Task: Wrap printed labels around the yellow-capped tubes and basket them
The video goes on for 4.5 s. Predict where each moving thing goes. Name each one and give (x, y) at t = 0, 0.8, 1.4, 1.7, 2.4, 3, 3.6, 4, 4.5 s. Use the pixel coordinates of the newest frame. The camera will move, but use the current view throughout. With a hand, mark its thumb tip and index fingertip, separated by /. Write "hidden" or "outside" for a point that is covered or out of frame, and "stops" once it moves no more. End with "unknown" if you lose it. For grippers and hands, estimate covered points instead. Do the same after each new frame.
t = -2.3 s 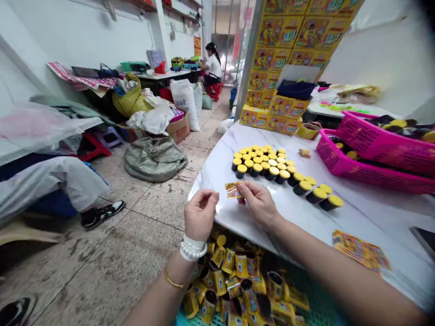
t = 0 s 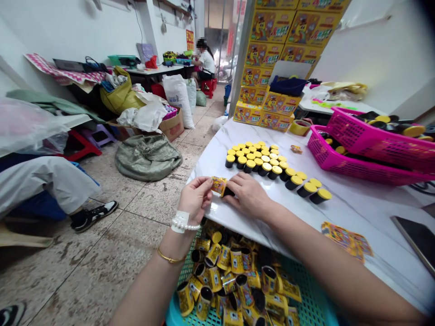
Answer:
yellow printed label sleeve: (219, 186) (218, 181) (218, 183) (220, 179) (219, 183) (217, 184) (221, 181) (222, 181) (226, 180)
black tube with yellow cap: (229, 191) (234, 174) (230, 177) (234, 173) (232, 178) stops
left hand: (216, 180)/(211, 182) (212, 182)/(214, 180) (214, 181)/(218, 181) (215, 180)/(216, 180) (218, 181)/(216, 182) (216, 182)/(216, 183) (213, 180)/(207, 176) (229, 188)/(226, 183) (232, 188)/(228, 180)
right hand: (225, 198)/(222, 187) (239, 172)/(238, 170) (233, 180)/(239, 174) (240, 172)/(241, 170) (233, 177)/(240, 175) (232, 190)/(238, 180) (231, 187)/(236, 177) (230, 189)/(232, 178) (233, 186)/(234, 180)

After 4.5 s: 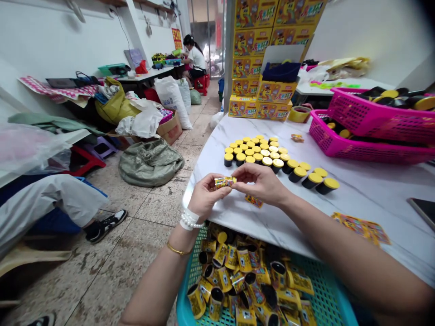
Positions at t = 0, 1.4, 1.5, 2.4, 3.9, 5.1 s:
yellow printed label sleeve: (224, 182) (226, 187) (226, 189) (224, 197) hidden hidden
black tube with yellow cap: (227, 182) (230, 186) (229, 189) (226, 198) hidden hidden
yellow printed label sleeve: (254, 200) (254, 200) (254, 200) hidden (233, 185) (231, 185)
left hand: (231, 190)/(226, 181) (225, 183)/(225, 182) (224, 181)/(225, 185) (225, 180)/(227, 193) (230, 182)/(225, 185) (220, 189)/(225, 190)
right hand: (232, 187)/(232, 181) (233, 186)/(228, 177) (231, 190)/(227, 181) (232, 196)/(230, 193) (233, 175)/(239, 189) (234, 177)/(239, 196)

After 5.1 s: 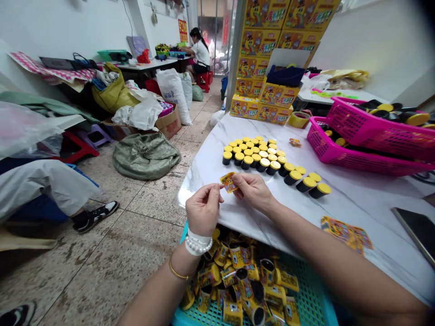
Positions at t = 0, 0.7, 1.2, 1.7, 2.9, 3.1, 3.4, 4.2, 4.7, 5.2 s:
yellow printed label sleeve: (229, 182) (234, 175) (225, 185) (227, 185) (225, 171) (224, 173) (224, 173) (223, 179) (220, 182) (221, 185)
black tube with yellow cap: (247, 163) (247, 163) (247, 163) (247, 163) (239, 164) (236, 168) (236, 171) (228, 180) (226, 182) (226, 184)
left hand: (217, 185)/(222, 187) (212, 185)/(210, 186) (219, 185)/(218, 187) (221, 182)/(219, 189) (220, 171)/(221, 170) (220, 171)/(221, 170) (219, 171)/(220, 170) (233, 179)/(230, 178) (227, 179)/(227, 177) (233, 189)/(232, 180)
right hand: (232, 174)/(236, 193) (236, 171)/(237, 188) (230, 180)/(232, 196) (230, 180)/(234, 196) (244, 164)/(242, 156) (238, 169)/(239, 161) (238, 173)/(238, 167) (230, 187)/(228, 174) (230, 186)/(230, 176) (227, 186)/(228, 182)

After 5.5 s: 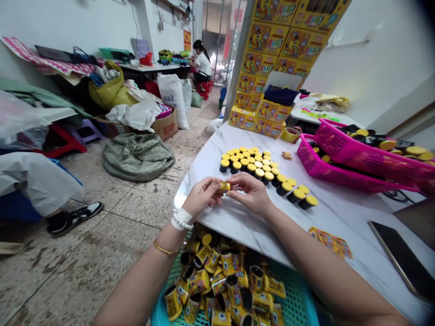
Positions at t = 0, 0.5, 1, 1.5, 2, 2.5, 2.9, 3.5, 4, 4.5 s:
yellow printed label sleeve: (224, 187) (222, 192) (218, 195) (227, 229) hidden hidden hidden hidden hidden hidden
black tube with yellow cap: (226, 187) (225, 192) (220, 196) (230, 231) hidden hidden hidden hidden hidden hidden
yellow printed label sleeve: hidden hidden hidden hidden (323, 234) (270, 225) (268, 208) (280, 221) (271, 222) (265, 224)
yellow printed label sleeve: hidden hidden hidden hidden hidden (265, 229) (262, 204) stops
left hand: (222, 181)/(222, 181) (220, 178)/(222, 190) (222, 178)/(221, 194) (235, 211)/(224, 221) (270, 255)/(260, 249) (276, 218)/(271, 219) (270, 208)/(265, 211) (274, 222)/(272, 223) (262, 225)/(261, 216) (262, 232)/(262, 226)
right hand: (227, 194)/(228, 184) (227, 197)/(223, 183) (225, 198)/(226, 193) (241, 231)/(238, 219) (330, 233)/(325, 233) (278, 227)/(276, 214) (271, 213)/(268, 217) (283, 219)/(282, 236) (277, 221)/(271, 234) (270, 227)/(270, 243)

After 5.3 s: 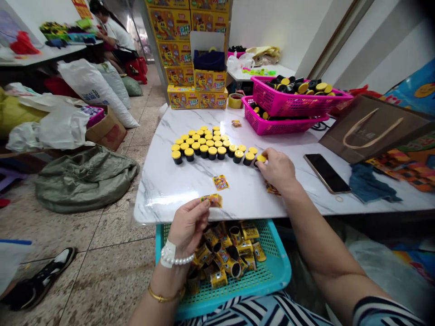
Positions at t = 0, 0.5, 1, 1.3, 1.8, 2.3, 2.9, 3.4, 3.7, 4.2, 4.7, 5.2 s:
yellow printed label sleeve: (213, 200) (211, 194) (214, 193) (216, 194) (212, 203) (209, 203) (214, 202) (218, 206) (217, 207) (213, 215) (219, 241) hidden
black tube with yellow cap: (260, 161) (227, 189) (228, 190) (226, 192) (218, 204) (214, 203) (219, 202) (223, 208) (221, 209) (218, 218) (220, 243) hidden
left hand: (212, 201)/(210, 204) (213, 194)/(210, 193) (213, 192)/(211, 194) (213, 194)/(213, 196) (225, 207)/(224, 198) (217, 199)/(219, 199) (221, 205)/(221, 196) (221, 200)/(224, 209) (219, 201)/(221, 213) (216, 203)/(222, 220) (220, 229)/(216, 224) (213, 191)/(207, 190)
right hand: (260, 162)/(262, 155) (232, 189)/(229, 179) (229, 193)/(232, 186) (228, 201)/(230, 189) (222, 210)/(220, 201) (220, 210)/(217, 202) (222, 209)/(221, 196) (228, 211)/(225, 205) (225, 211)/(222, 205) (222, 222)/(218, 218) (223, 189)/(224, 190) (219, 186)/(223, 184)

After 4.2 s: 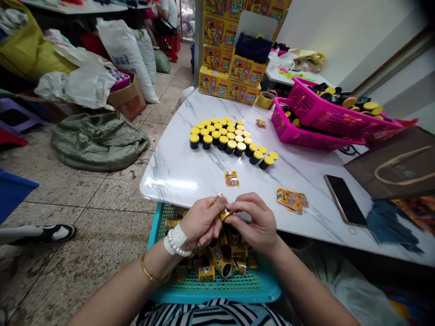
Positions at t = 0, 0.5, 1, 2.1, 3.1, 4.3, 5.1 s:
yellow printed label sleeve: (222, 207) (220, 235) hidden hidden hidden hidden hidden
black tube with yellow cap: (224, 212) (221, 236) hidden hidden hidden hidden hidden
yellow printed label sleeve: (232, 178) (231, 177) (234, 179) (230, 192) (226, 194) (226, 184) (223, 194)
black tube with yellow cap: (266, 162) (266, 162) (266, 162) (266, 162) (268, 160) (240, 185) (234, 196)
left hand: (227, 196)/(228, 215) (224, 223)/(219, 217) (227, 183)/(219, 181) (220, 200)/(224, 193) (227, 189)/(222, 191) (226, 180)/(223, 183) (234, 204)/(231, 190)
right hand: (229, 217)/(227, 212) (233, 184)/(234, 185) (230, 180)/(234, 180) (235, 184)/(233, 200) (262, 166)/(268, 160) (242, 189)/(244, 179) (235, 208)/(240, 191)

